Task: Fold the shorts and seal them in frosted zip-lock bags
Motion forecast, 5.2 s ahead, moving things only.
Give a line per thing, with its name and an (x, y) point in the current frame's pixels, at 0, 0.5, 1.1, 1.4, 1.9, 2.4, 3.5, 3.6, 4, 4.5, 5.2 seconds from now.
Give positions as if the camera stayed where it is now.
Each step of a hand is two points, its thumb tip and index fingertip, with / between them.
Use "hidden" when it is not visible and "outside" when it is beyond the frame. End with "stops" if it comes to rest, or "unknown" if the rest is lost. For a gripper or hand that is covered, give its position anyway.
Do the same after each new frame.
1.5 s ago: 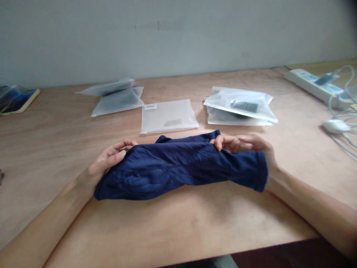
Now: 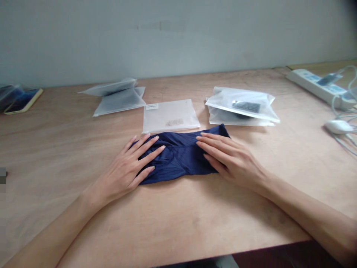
navy blue shorts: (180, 155) (179, 155) (180, 155) (180, 154) (180, 154) (181, 154) (196, 156) (197, 157) (190, 167) (169, 174) (173, 169)
left hand: (152, 166)/(165, 149) (150, 169)/(160, 148) (150, 168)/(158, 144) (150, 168)/(159, 145) unknown
right hand: (208, 158)/(193, 145) (201, 161)/(194, 138) (208, 148)/(200, 134) (214, 139)/(208, 129) (214, 138)/(220, 120) (217, 138)/(221, 116) (224, 131)/(222, 123) (225, 131)/(222, 123) (202, 147)/(200, 132) (168, 171)/(161, 142) (185, 175)/(172, 156)

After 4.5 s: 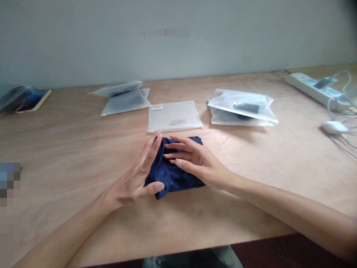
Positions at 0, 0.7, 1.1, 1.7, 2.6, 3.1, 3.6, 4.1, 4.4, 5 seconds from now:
navy blue shorts: (176, 167) (178, 165) (183, 157) (183, 156) (192, 152) (181, 156) (179, 157) (184, 155) stops
left hand: (163, 184)/(159, 139) (166, 171)/(179, 151) (171, 183)/(180, 155) (170, 183)/(180, 156) (168, 176)/(177, 165) (169, 172)/(174, 148) (169, 176)/(180, 152) (170, 184)/(178, 154) (170, 184)/(180, 156) (162, 152)/(166, 135)
right hand: (175, 164)/(167, 139) (189, 171)/(177, 152) (195, 158)/(186, 142) (195, 158)/(189, 139) (208, 149)/(206, 126) (197, 176)/(188, 164) (185, 198)/(179, 190) (192, 171)/(191, 165) (199, 165)/(186, 150) (204, 174)/(187, 155)

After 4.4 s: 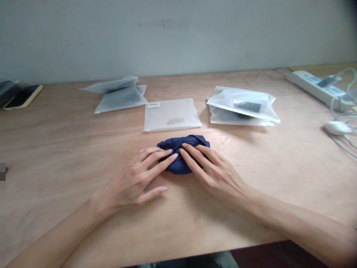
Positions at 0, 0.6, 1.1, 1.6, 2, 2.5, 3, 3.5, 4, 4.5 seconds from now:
navy blue shorts: (182, 153) (182, 155) (184, 157) (176, 171) (173, 180) (171, 184) (175, 177) (182, 163) (186, 159) (189, 154)
frosted zip-lock bag with label: (172, 115) (172, 115) (175, 123) (171, 128) (172, 129) (183, 137) (184, 136) (187, 136) (184, 136) (189, 140)
left hand: (166, 187)/(176, 157) (158, 152)/(163, 135) (156, 147)/(160, 141) (154, 147)/(156, 145) (154, 151)/(161, 148) (163, 159)/(168, 153) (159, 161)/(169, 155) (161, 162)/(168, 160) (163, 164)/(170, 162) (168, 171)/(175, 170)
right hand: (196, 167)/(183, 151) (202, 176)/(184, 156) (199, 166)/(184, 155) (194, 183)/(177, 172) (194, 192)/(175, 183) (192, 192)/(173, 183) (193, 173)/(176, 162) (200, 164)/(184, 150) (204, 170)/(184, 147) (206, 159)/(193, 145)

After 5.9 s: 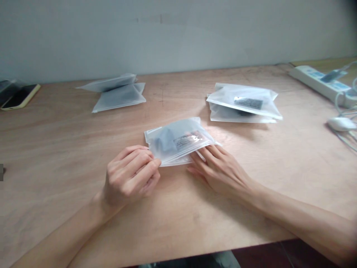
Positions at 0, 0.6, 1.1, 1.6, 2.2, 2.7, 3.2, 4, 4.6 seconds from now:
navy blue shorts: (175, 141) (177, 137) (180, 136) (181, 140) (184, 143) (185, 142) (184, 134) (177, 127) (176, 130)
frosted zip-lock bag with label: (180, 141) (184, 139) (185, 137) (187, 141) (189, 142) (189, 141) (185, 134) (178, 128) (177, 131)
left hand: (153, 162)/(158, 167) (154, 157)/(159, 159) (149, 152)/(156, 154) (160, 170)/(169, 166) (168, 180)/(178, 175) (171, 175)/(178, 171) (155, 155)/(162, 157) (148, 148)/(147, 156) (152, 152)/(153, 157)
right hand: (189, 167)/(188, 149) (200, 160)/(190, 151) (206, 156)/(199, 155) (192, 180)/(179, 174) (185, 188)/(179, 186) (189, 179)/(186, 184) (202, 154)/(199, 158) (216, 142)/(214, 148) (213, 143)/(212, 146)

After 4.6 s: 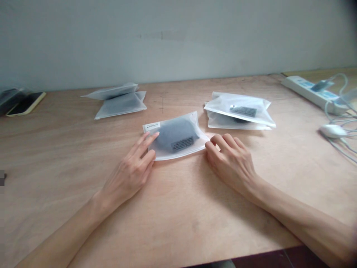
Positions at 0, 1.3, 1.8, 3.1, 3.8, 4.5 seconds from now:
navy blue shorts: (175, 136) (243, 101) stops
frosted zip-lock bag with label: (176, 137) (243, 101) stops
frosted zip-lock bag: (122, 105) (122, 105) (122, 105) (122, 105) (120, 104) (165, 143)
left hand: (152, 158)/(153, 163) (162, 171)/(172, 153) (163, 172)/(173, 153) (164, 172)/(173, 152) (141, 122)/(138, 114) (185, 180)/(191, 158)
right hand: (212, 149)/(210, 151) (260, 110)/(255, 92) (204, 149)/(195, 129) (187, 174)/(181, 151) (188, 173)/(180, 151) (195, 166)/(190, 160)

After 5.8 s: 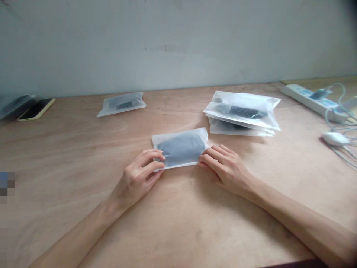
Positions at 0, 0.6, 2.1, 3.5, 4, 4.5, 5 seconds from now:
frosted zip-lock bag: (181, 148) (183, 149) (186, 150) (184, 145) (184, 149) (189, 153) (187, 150)
navy blue shorts: (181, 149) (183, 149) (185, 146) (178, 142) (179, 148) (184, 154) (182, 177)
left hand: (161, 167)/(165, 169) (162, 169)/(160, 175) (155, 164)/(160, 163) (160, 165)/(163, 165) (159, 171)/(168, 171) (172, 178)/(177, 157) (162, 181)/(175, 157)
right hand: (202, 162)/(200, 164) (201, 161)/(204, 166) (193, 171)/(189, 172) (201, 177)/(187, 167) (190, 184)/(184, 166) (190, 184)/(186, 166) (200, 181)/(197, 180)

